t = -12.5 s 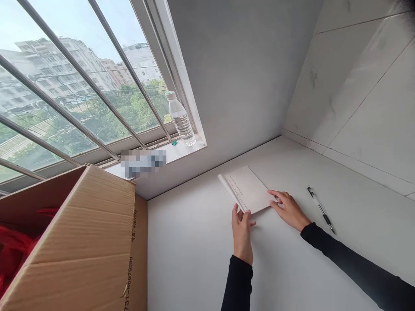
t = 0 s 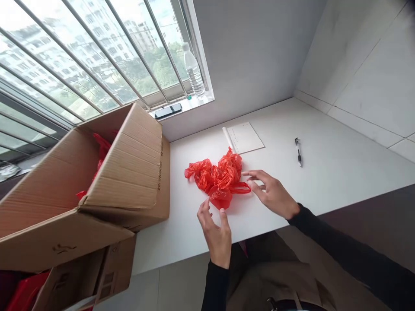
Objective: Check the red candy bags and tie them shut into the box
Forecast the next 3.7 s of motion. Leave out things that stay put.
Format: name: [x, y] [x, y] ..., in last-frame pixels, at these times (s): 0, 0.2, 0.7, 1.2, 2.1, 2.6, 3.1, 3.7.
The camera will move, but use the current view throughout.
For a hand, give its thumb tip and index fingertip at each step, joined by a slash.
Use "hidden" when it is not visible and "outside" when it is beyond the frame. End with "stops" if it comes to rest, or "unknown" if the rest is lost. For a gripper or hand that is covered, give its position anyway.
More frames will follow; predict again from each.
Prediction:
red plastic bag: [230, 168] [229, 172] [241, 175] [242, 165] [230, 176] [230, 185] [234, 185] [231, 179]
crumpled red plastic bag bundle: [209, 181] [206, 179] [200, 177] [194, 167] stops
left hand: [221, 210]/[210, 198] [233, 208]/[234, 192] [214, 197]/[221, 181] [225, 210]/[234, 198] [225, 191]/[228, 185] [213, 197]/[207, 183] [223, 199]/[224, 201] [208, 183]/[208, 184]
right hand: [250, 182]/[240, 171] [235, 170]/[224, 164] [245, 167]/[246, 168] [250, 160]/[251, 162] [235, 185]/[236, 175] [247, 180]/[245, 169] [249, 199]/[246, 198] [263, 198]/[265, 194]

